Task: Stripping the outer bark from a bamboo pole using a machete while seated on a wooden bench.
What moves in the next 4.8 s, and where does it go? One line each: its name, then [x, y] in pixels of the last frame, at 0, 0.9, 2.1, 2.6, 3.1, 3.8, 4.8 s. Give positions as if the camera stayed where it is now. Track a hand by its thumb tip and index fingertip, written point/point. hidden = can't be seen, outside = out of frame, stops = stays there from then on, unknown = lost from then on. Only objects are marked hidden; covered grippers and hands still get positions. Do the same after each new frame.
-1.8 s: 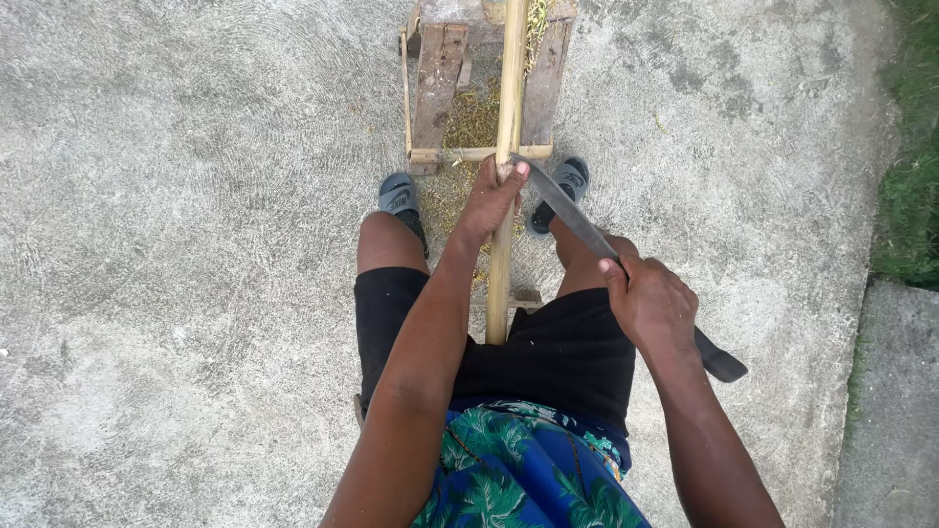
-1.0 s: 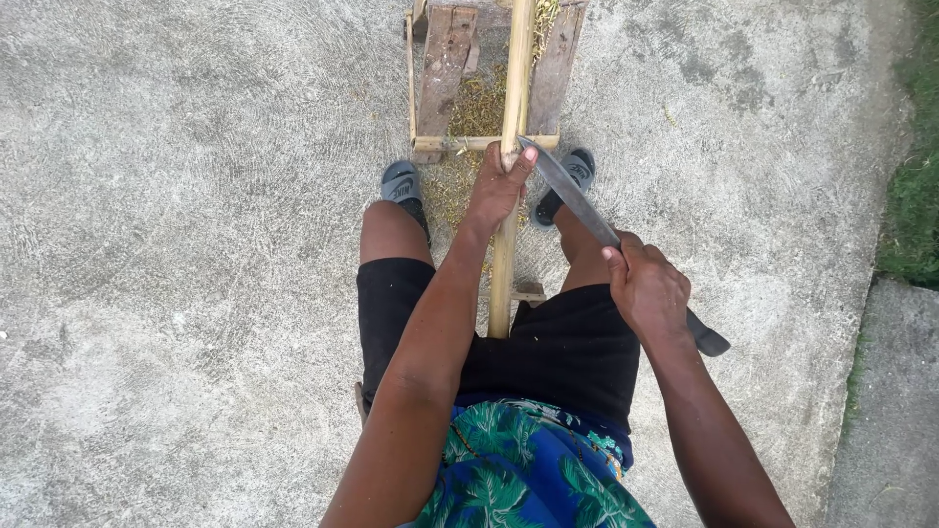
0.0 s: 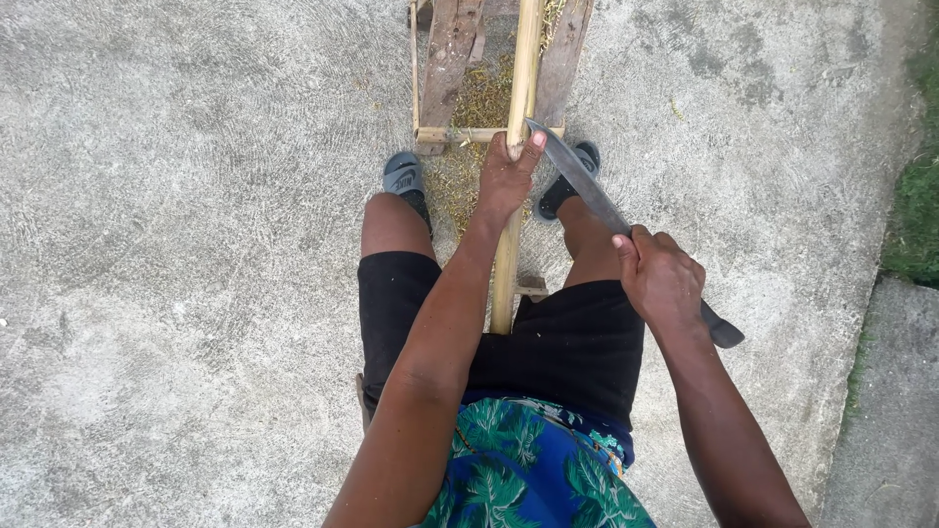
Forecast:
machete with black handle: [613, 220] [615, 224] [613, 211] [616, 215] [613, 207] [617, 209] [620, 194]
left hand: [547, 133]/[531, 148] [551, 139]/[532, 132] [549, 123]/[529, 140] [549, 127]/[530, 133] [548, 116]/[532, 136] [563, 133]/[534, 133] [560, 118]/[526, 131]
right hand: [617, 239]/[635, 234] [622, 246]/[641, 238] [616, 233]/[634, 232] [622, 235]/[639, 230] [617, 227]/[633, 225] [621, 233]/[638, 232] [623, 217]/[642, 214]

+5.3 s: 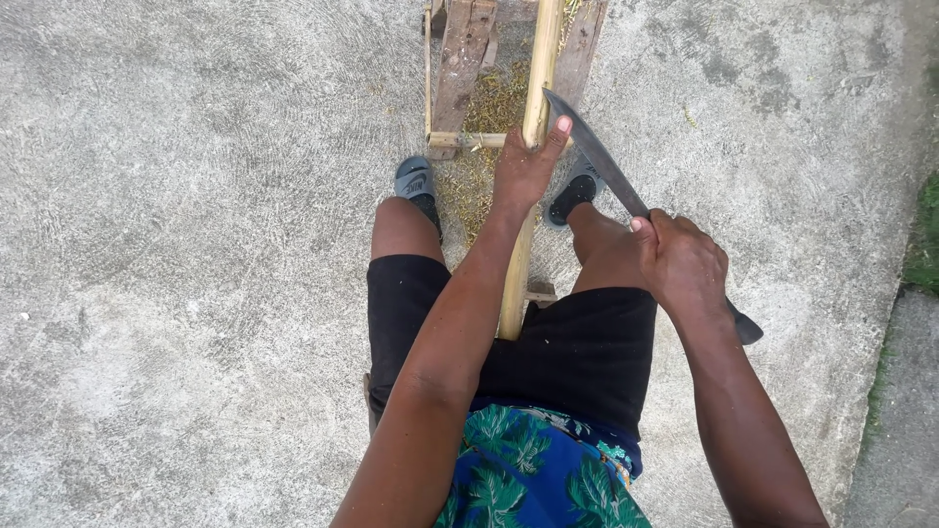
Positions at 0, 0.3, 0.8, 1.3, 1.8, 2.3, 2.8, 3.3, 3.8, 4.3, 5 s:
machete with black handle: [631, 199] [626, 196] [629, 206] [627, 191] [628, 202] [629, 207] [601, 232] [592, 256] [575, 258] [560, 234] [608, 248]
bamboo pole: [534, 136] [533, 136] [530, 138] [528, 134] [530, 136] [531, 139] [531, 143] [534, 147] [530, 152] [529, 143] [529, 157]
left hand: [571, 122]/[535, 136] [568, 117]/[528, 137] [569, 131]/[529, 121] [567, 113]/[539, 133] [568, 125]/[539, 134] [568, 133]/[529, 124] [564, 138]/[538, 135] [575, 156]/[539, 134] [564, 154]/[533, 138] [542, 139]/[540, 146] [555, 162]/[520, 135]
right hand: [636, 221]/[653, 219] [632, 218]/[649, 221] [635, 226]/[651, 234] [633, 212]/[650, 221] [636, 223]/[651, 228] [635, 229]/[650, 240] [617, 256]/[620, 246] [598, 282]/[597, 276] [576, 282]/[569, 292] [557, 251]/[550, 262] [606, 270]/[622, 270]

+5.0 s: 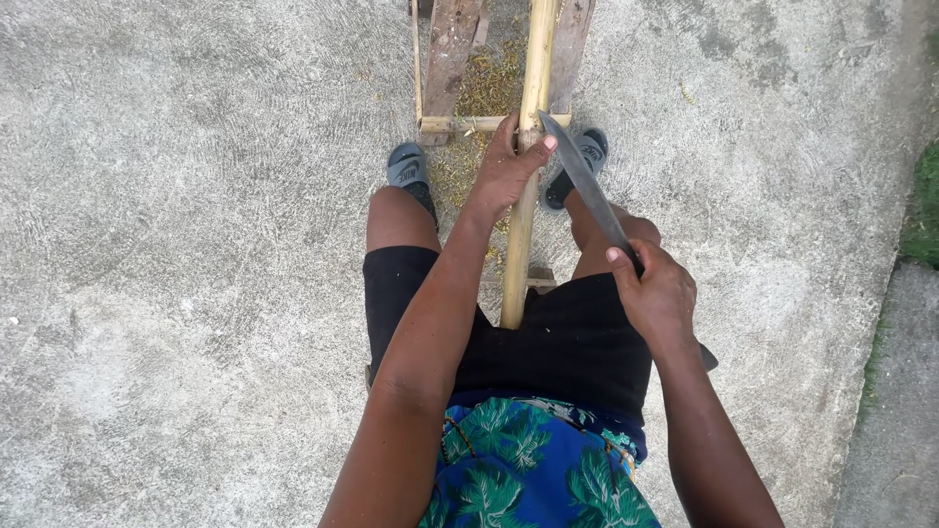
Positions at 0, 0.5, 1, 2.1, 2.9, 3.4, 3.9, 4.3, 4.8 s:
machete with black handle: [612, 227] [628, 239] [634, 227] [655, 201] [679, 144] [676, 162] [633, 215] [655, 200] [649, 205]
left hand: [556, 139]/[519, 112] [561, 148]/[520, 113] [561, 145]/[522, 113] [568, 133]/[525, 126] [572, 114]/[531, 138] [570, 125]/[515, 132] [563, 135]/[528, 129] [573, 127]/[537, 133] [569, 132]/[536, 132]
right hand: [610, 249]/[627, 249] [627, 258]/[647, 255] [639, 252]/[654, 252] [673, 221]/[688, 235] [709, 157]/[746, 173] [696, 169]/[730, 197] [645, 224]/[661, 264] [669, 207]/[694, 245] [662, 212]/[689, 256]

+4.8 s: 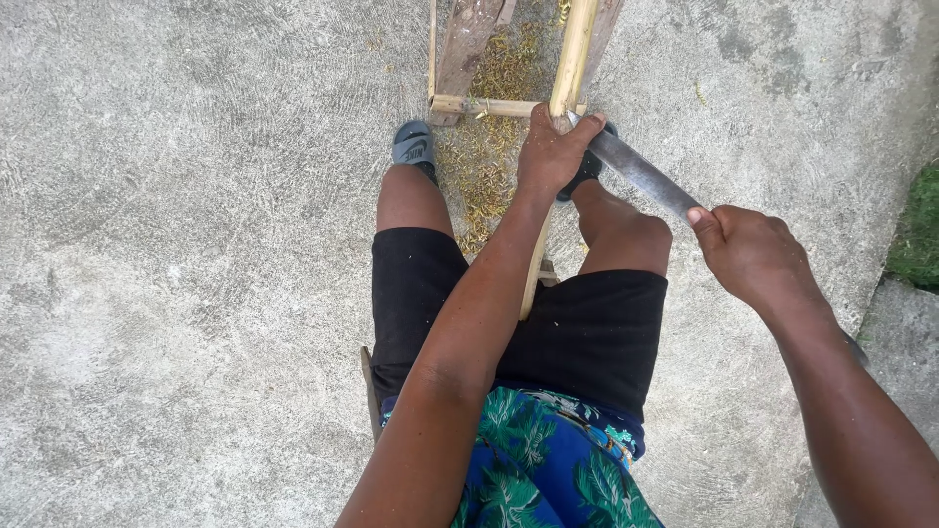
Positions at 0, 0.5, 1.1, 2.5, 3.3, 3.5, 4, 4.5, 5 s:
machete with black handle: [679, 201] [613, 237] [579, 224] [665, 217] [579, 152] [566, 184] [582, 115] [558, 170] [574, 128]
bamboo pole: [560, 116] [560, 116] [555, 133] [577, 142] [543, 173] [543, 169] [538, 184] stops
left hand: [603, 117]/[564, 113] [597, 118]/[566, 109] [527, 177]/[521, 180] [593, 165]/[565, 154] [556, 193]/[536, 191] [553, 191]/[539, 197] [548, 198]/[533, 202] [553, 195]/[529, 194] [551, 196]/[534, 204]
right hand: [694, 210]/[714, 257] [618, 248]/[611, 277] [579, 236]/[568, 259] [664, 238]/[671, 246] [582, 163]/[604, 168] [574, 182]/[596, 190] [579, 131]/[590, 146] [563, 172]/[583, 179] [571, 141]/[585, 156]

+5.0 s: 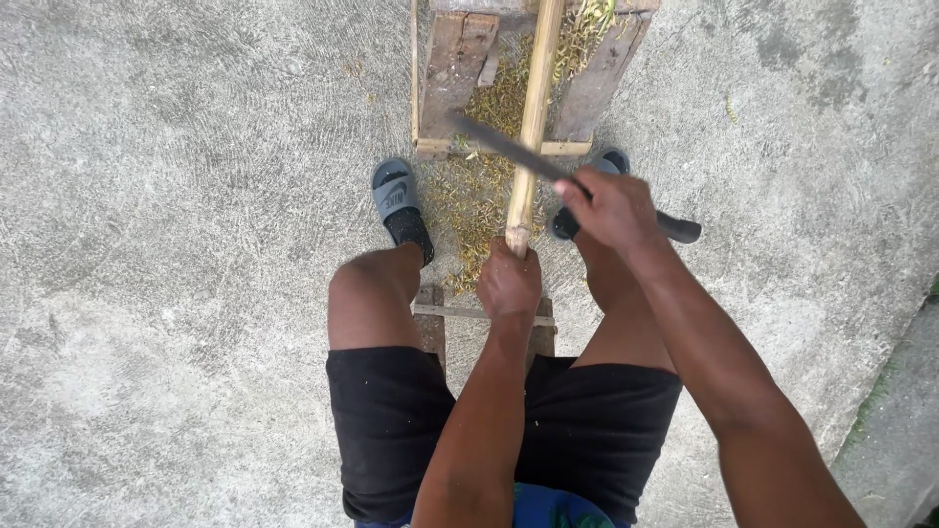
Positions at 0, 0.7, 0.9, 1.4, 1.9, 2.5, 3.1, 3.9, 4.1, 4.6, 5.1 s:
machete with black handle: [558, 175] [535, 223] [575, 161] [556, 168] [538, 222] [585, 135] [590, 133] [578, 161] [598, 127] [607, 124] [570, 148]
right hand: [551, 195]/[569, 204] [544, 225]/[562, 222] [563, 185]/[583, 191] [555, 187]/[571, 196] [549, 220]/[568, 220] [578, 155]/[592, 169] [586, 152]/[603, 166] [590, 156]/[610, 170] [598, 144]/[616, 159] [602, 141]/[620, 160] [577, 163]/[581, 184]

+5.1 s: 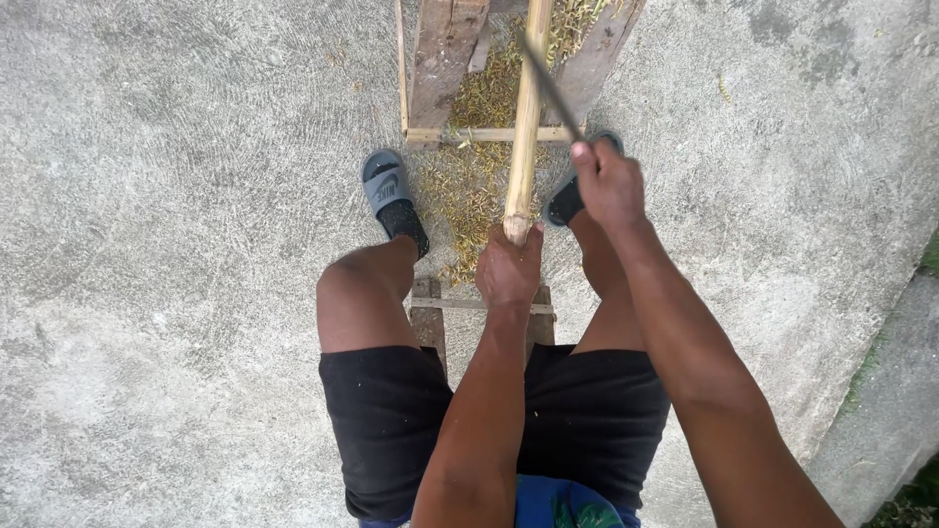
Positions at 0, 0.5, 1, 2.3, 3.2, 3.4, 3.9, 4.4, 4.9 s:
machete with black handle: [571, 126] [582, 82] [577, 80] [589, 254] [562, 297] [568, 280] [570, 253] [573, 211] [569, 123]
bamboo pole: [518, 224] [520, 219] [518, 222] [530, 207] [512, 291] [520, 292] [519, 237] stops
left hand: [542, 227]/[514, 242] [530, 237]/[515, 236] [532, 236]/[512, 236] [543, 233]/[516, 210] [522, 332]/[507, 318] [535, 319]/[517, 304] [535, 252]/[518, 252] [535, 254]/[512, 244] [529, 257]/[509, 251]
right hand: [579, 143]/[583, 164] [583, 108]/[574, 133] [577, 96]/[585, 121] [578, 282]/[590, 259] [559, 326]/[576, 303] [574, 308]/[587, 284] [580, 277]/[588, 251] [588, 222]/[605, 218] [582, 156]/[584, 153]

